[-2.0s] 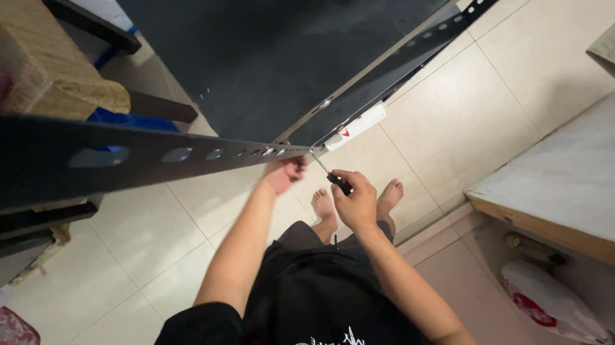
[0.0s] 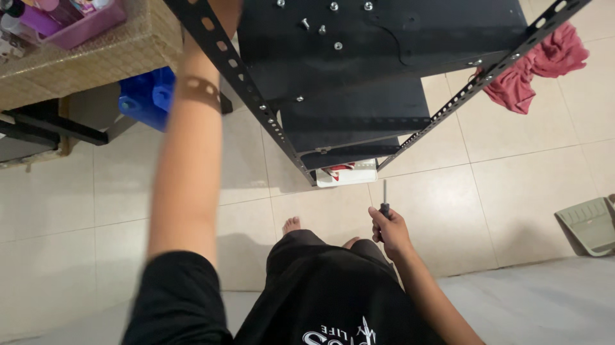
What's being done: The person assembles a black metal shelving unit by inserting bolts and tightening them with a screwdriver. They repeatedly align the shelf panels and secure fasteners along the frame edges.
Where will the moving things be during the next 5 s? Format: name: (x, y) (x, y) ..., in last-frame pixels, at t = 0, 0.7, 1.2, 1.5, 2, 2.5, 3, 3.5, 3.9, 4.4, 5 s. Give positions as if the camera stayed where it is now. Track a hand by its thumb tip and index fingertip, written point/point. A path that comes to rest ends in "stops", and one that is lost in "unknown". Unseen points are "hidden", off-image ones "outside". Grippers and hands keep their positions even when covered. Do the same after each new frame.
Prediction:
black-handled screwdriver: (384, 208) (325, 161) (324, 163) (324, 163) (346, 181) (316, 160) (307, 164) (311, 158) (305, 169) (298, 168) (295, 162)
black metal shelving unit: (360, 67) (368, 63) (367, 71) (368, 72) (366, 64) (371, 75) (382, 68) (379, 62) (383, 73) (350, 63) (345, 59)
black corner bracket: hidden hidden hidden hidden hidden hidden hidden outside outside (258, 118) (267, 148)
left hand: outside (286, 137)/(295, 140) (294, 138)/(298, 137) (292, 131)/(296, 131) (287, 128)/(293, 124) (286, 125)/(293, 118) (229, 38)/(235, 34) outside outside (265, 109)/(275, 109) (286, 125)/(292, 137)
right hand: (371, 209)/(376, 218) (311, 153)/(315, 157) (312, 156)/(317, 163) (310, 157)/(318, 160) (333, 172)/(339, 176) (310, 151)/(313, 151) (309, 154)/(311, 154) (304, 149)/(308, 153) (311, 161)/(314, 159) (304, 162)/(306, 163) (297, 153)/(296, 154)

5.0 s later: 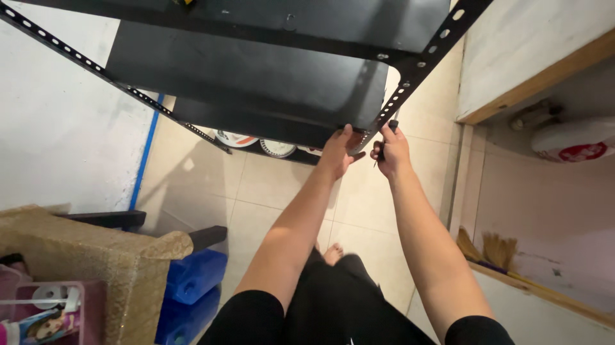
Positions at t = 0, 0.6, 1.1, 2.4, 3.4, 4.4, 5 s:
black-handled screwdriver: (392, 127) (391, 121) (392, 118) (386, 204) outside outside outside
black metal shelving unit: (274, 67) (262, 76) (260, 74) (291, 48) stops
black corner bracket: (357, 156) (355, 148) hidden hidden outside outside outside
left hand: (347, 125)/(354, 128) (351, 120)/(355, 127) (356, 121)/(358, 129) (359, 215)/(359, 211) outside outside outside
right hand: (385, 121)/(382, 125) (382, 116)/(382, 120) (384, 115)/(379, 120) (382, 197)/(377, 201) outside outside outside

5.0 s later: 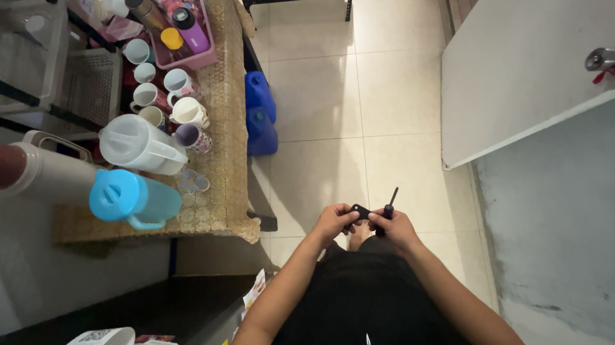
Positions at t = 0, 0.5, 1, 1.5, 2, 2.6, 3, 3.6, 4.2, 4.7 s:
black-handled screwdriver: (388, 210) (395, 208) (384, 210) (374, 176) (380, 74) outside outside outside outside outside
black metal shelving unit: (303, 4) (303, 4) (303, 4) (303, 4) (303, 4) (303, 4) (303, 4) outside outside outside
black corner bracket: (360, 212) (367, 211) (357, 214) (345, 182) (354, 82) outside outside outside hidden hidden
left hand: (356, 213)/(357, 217) (363, 214)/(364, 216) (353, 216)/(353, 218) (345, 184)/(346, 176) (350, 84)/(352, 86) outside outside outside stops
right hand: (372, 215)/(370, 216) (379, 214)/(378, 215) (367, 216)/(365, 217) (358, 181)/(357, 182) (367, 76)/(366, 85) outside outside outside outside outside

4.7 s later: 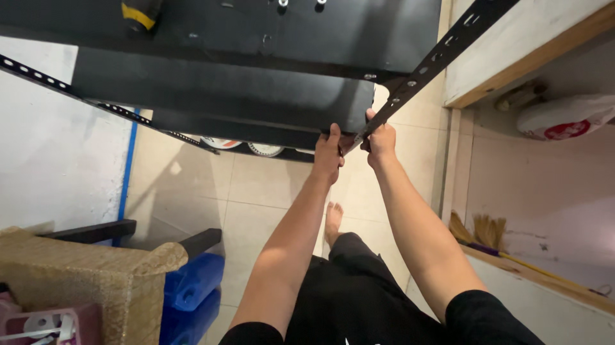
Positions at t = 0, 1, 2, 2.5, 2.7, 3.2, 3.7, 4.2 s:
black-handled screwdriver: (368, 140) (357, 295) outside outside outside outside outside outside
black metal shelving unit: (250, 67) (270, 78) stops
black corner bracket: hidden (270, 297) outside outside outside outside outside outside
left hand: (334, 124)/(342, 131) (268, 300)/(271, 286) outside outside outside outside outside outside
right hand: (370, 111)/(366, 123) (347, 289)/(346, 277) outside outside outside outside outside outside

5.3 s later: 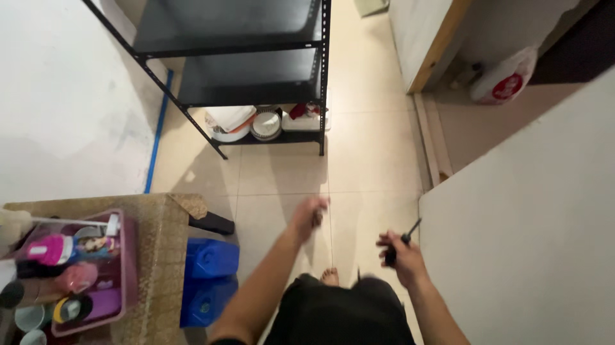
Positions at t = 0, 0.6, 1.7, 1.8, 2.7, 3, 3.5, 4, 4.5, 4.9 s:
black-handled screwdriver: (405, 239) (366, 72) (343, 44) (343, 43) (345, 74) (335, 63) (320, 22) (319, 30) (320, 60) (309, 48)
black metal shelving unit: (245, 53) (236, 49) (238, 51) (237, 51) (232, 42) stops
black corner bracket: (315, 218) (312, 71) (322, 67) (322, 67) (302, 90) (300, 67) (296, 25) (295, 31) (298, 60) (288, 56)
small silver bolt with nut: hidden hidden hidden hidden hidden outside outside outside (285, 55) (287, 49)
left hand: (322, 200)/(327, 201) (306, 51)/(309, 65) (319, 50)/(322, 59) (319, 50)/(323, 59) (296, 76)/(304, 79) (297, 69)/(298, 61) outside outside (281, 53)/(284, 57) (283, 46)/(288, 52)
right hand: (391, 233)/(381, 238) (357, 64)/(349, 75) (332, 44)/(329, 50) (332, 44)/(329, 51) (332, 68)/(329, 73) (320, 60)/(316, 65) (302, 23)/(300, 23) (298, 32)/(305, 30) (302, 59)/(305, 61) (290, 46)/(299, 43)

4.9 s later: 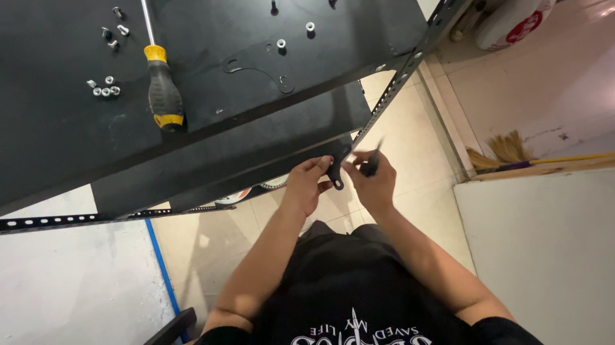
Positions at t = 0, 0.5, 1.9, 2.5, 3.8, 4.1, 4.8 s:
black-handled screwdriver: (372, 163) (363, 186) (382, 132) (387, 131) (380, 119) (380, 123) (380, 125)
black corner bracket: (336, 170) (350, 177) (357, 138) (356, 138) (350, 140) hidden hidden
small silver bolt with nut: (330, 159) (344, 177) (367, 130) (372, 127) hidden hidden hidden
left hand: (325, 158)/(331, 160) (341, 179)/(344, 170) (353, 135)/(354, 122) (356, 135)/(356, 124) (347, 146)/(345, 132) (348, 149)/(349, 138) outside
right hand: (342, 165)/(352, 154) (350, 181)/(353, 176) (368, 131)/(367, 131) (370, 127)/(374, 128) (367, 123)/(370, 113) (366, 124)/(370, 114) (363, 127)/(367, 122)

